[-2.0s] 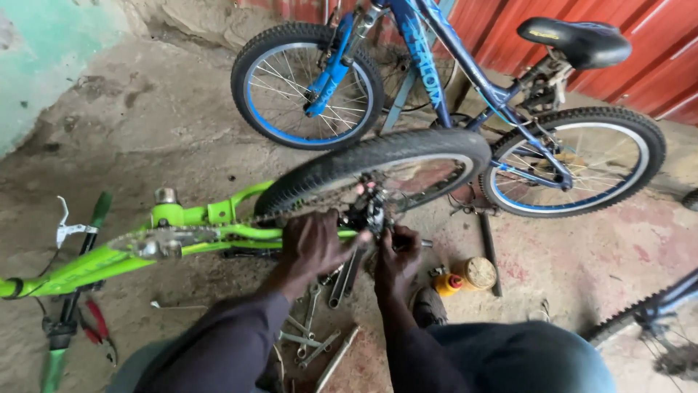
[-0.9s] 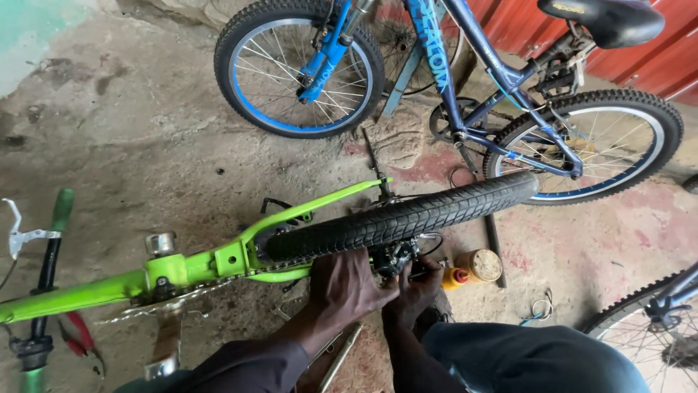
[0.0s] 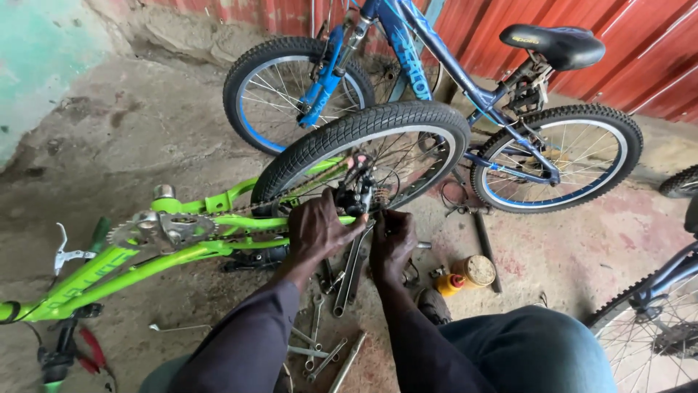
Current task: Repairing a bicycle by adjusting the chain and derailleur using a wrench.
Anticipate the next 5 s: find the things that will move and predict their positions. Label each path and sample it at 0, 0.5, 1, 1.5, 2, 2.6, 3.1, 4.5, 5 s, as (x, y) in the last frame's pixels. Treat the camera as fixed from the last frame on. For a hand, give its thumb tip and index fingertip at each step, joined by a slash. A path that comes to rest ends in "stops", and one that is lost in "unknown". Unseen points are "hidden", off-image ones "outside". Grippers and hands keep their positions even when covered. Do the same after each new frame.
lime green bicycle: (224, 224) (227, 219) (228, 218) (226, 216) (226, 216) (227, 215) (226, 214) (221, 210) (221, 210)
folding hex key tool: hidden hidden hidden hidden hidden hidden hidden (370, 262) (334, 293)
left hand: (363, 218)/(329, 209) (358, 212)/(331, 202) (360, 211)/(331, 201) (359, 209)/(330, 199) (361, 210)/(331, 200) (360, 208)/(332, 201) (359, 210)/(331, 202) (337, 239)/(328, 220) (298, 274)/(294, 266)
right hand: (380, 214)/(389, 214) (383, 218)/(390, 223) (384, 213)/(389, 211) (383, 213)/(390, 209) (382, 209)/(390, 209) (386, 206)/(383, 214) (382, 209)/(390, 209) (373, 233)/(365, 239) (323, 262)/(322, 275)

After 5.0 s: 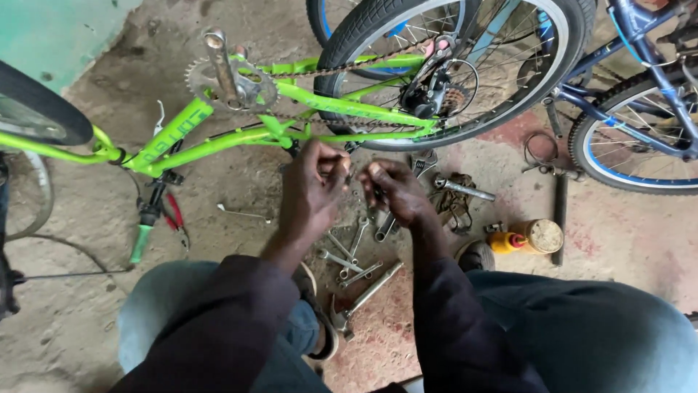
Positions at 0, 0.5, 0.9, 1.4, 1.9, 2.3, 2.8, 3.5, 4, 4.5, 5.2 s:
folding hex key tool: (378, 194) (387, 228) (391, 246) (395, 262) stops
small metal bolt: (345, 166) (356, 132) (336, 121) (326, 136) (334, 124) (341, 115) (348, 104) (393, 108) stops
left hand: (347, 157)/(345, 150) (360, 139)/(365, 124) (338, 136)/(335, 114) (329, 150)/(322, 135) (342, 137)/(339, 136) (349, 137)/(343, 132) (348, 103)/(350, 89) (377, 111)/(384, 98) (389, 115)/(389, 104) (390, 116)/(390, 103) (393, 118)/(396, 101)
right hand: (374, 164)/(370, 177) (379, 242)/(383, 246) (375, 208)/(376, 204) (365, 207)/(366, 198) (348, 276)/(349, 265) (331, 269)/(328, 261) (381, 119)/(381, 127) (404, 113)/(410, 89) (396, 114)/(402, 91) (395, 115)/(399, 97) (402, 116)/(401, 114)

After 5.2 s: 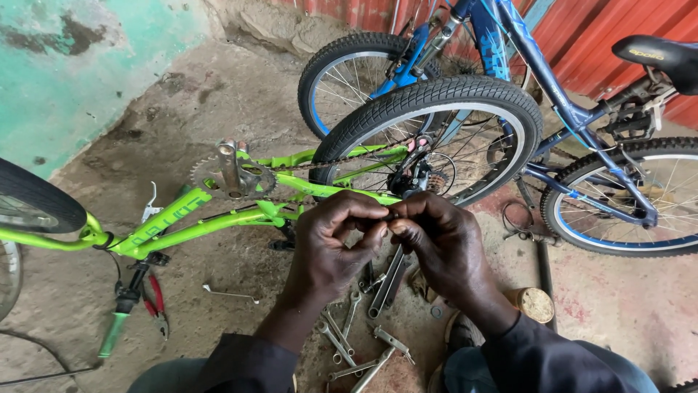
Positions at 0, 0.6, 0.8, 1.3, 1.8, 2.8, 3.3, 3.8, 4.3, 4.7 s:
small metal bolt: (387, 217) (388, 222) (394, 222) (391, 221) (386, 216) (338, 230) (353, 225) (369, 220) (369, 214) (373, 211)
small metal nut: (393, 217) (395, 219) (395, 219) (397, 220) hidden hidden hidden (372, 224) (371, 217) (376, 210)
left hand: (384, 225)/(386, 211) (384, 225)/(387, 212) (389, 227)/(391, 221) (383, 230)/(385, 218) (380, 223)/(380, 209) (332, 240)/(328, 233) (337, 238)/(335, 234) (366, 220)/(364, 209) (363, 215)/(365, 205) (365, 211)/(374, 202)
right hand: (392, 224)/(391, 221) (396, 222)/(396, 223) (408, 211)/(402, 238) (396, 230)/(396, 219) (405, 208)/(398, 210) (348, 262)/(347, 262) (354, 246)/(353, 241) (378, 228)/(389, 223) (371, 222)/(381, 216) (370, 224)/(375, 205)

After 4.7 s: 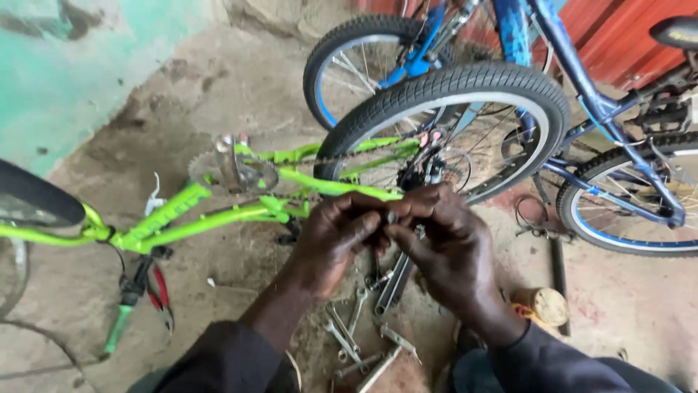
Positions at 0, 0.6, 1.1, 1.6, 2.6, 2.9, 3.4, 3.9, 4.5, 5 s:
small metal nut: (392, 217) (404, 227) (405, 223) (404, 217) (401, 223) (402, 220) (396, 218) (396, 218) hidden hidden
left hand: (380, 217)/(389, 207) (387, 225)/(397, 217) (385, 231)/(390, 214) (395, 229)/(392, 217) (386, 225)/(386, 218) (382, 225)/(384, 216) (384, 225)/(381, 215) (386, 224)/(384, 216) (395, 231)/(394, 223) (380, 223)/(392, 232)
right hand: (385, 232)/(391, 211) (395, 242)/(397, 219) (394, 237)/(404, 229) (398, 233)/(406, 225) (400, 226)/(397, 213) (416, 216)/(408, 204) (399, 230)/(397, 210) (397, 228)/(395, 214) (413, 204)/(416, 265) (391, 246)/(398, 227)

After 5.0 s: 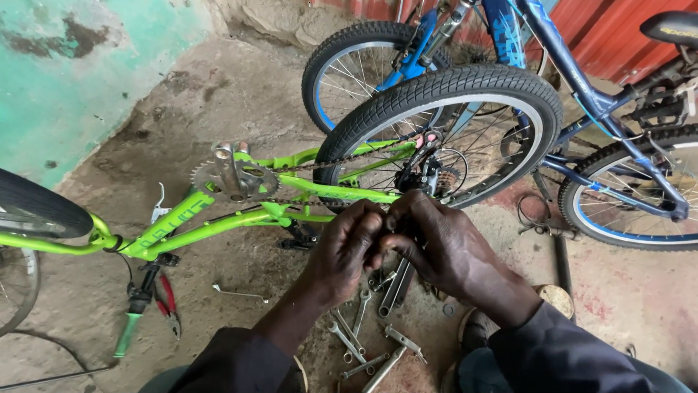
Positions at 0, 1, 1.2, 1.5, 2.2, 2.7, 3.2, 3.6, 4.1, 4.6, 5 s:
folding hex key tool: (404, 340) (404, 340) (404, 340) (404, 340) (389, 322) (392, 297) (401, 260) (376, 248) (391, 259) (391, 264) (406, 253)
left hand: (374, 219)/(387, 228) (384, 228)/(391, 234) (401, 238)/(399, 227) (383, 229)/(384, 235) (378, 239)/(373, 239) (373, 232)/(369, 233) (362, 209)/(370, 215) (366, 217)/(368, 219) (374, 240)/(375, 240) (370, 225)/(367, 231) (345, 196)/(362, 193)
right hand: (383, 242)/(391, 223) (389, 221)/(400, 252) (391, 212)/(395, 250) (417, 225)/(430, 260) (390, 324)/(403, 321) (384, 305)/(392, 298) (417, 235)/(379, 241) (380, 259)/(369, 255) (385, 255)/(383, 248) (379, 264)/(381, 272) (419, 221)/(392, 236)

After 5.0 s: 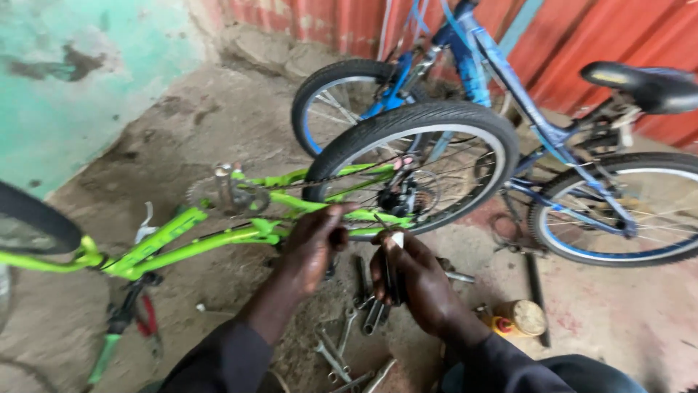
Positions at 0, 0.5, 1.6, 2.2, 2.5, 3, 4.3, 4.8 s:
folding hex key tool: (393, 262) (385, 243) (408, 255) (424, 246) (429, 248) hidden (405, 244) (404, 245)
small silver combination wrench: (346, 331) (346, 331) (346, 331) (346, 331) hidden hidden (380, 244) (382, 248)
small metal bolt: hidden (369, 230) (386, 242) (401, 237) (403, 236) hidden (385, 232) (388, 236)
left hand: (338, 212)/(353, 209) (362, 228)/(372, 232) (340, 314)/(338, 316) (350, 341)/(343, 328) (359, 331)/(352, 327) (404, 278)/(401, 275) (377, 239)/(388, 207) (377, 241)/(395, 211)
right hand: (404, 233)/(380, 247) (382, 247)/(384, 259) (388, 250)/(392, 258) (402, 246)/(406, 250) (405, 245)/(407, 249) (399, 257)/(406, 269) (387, 246)/(395, 251) (383, 244)/(399, 260)

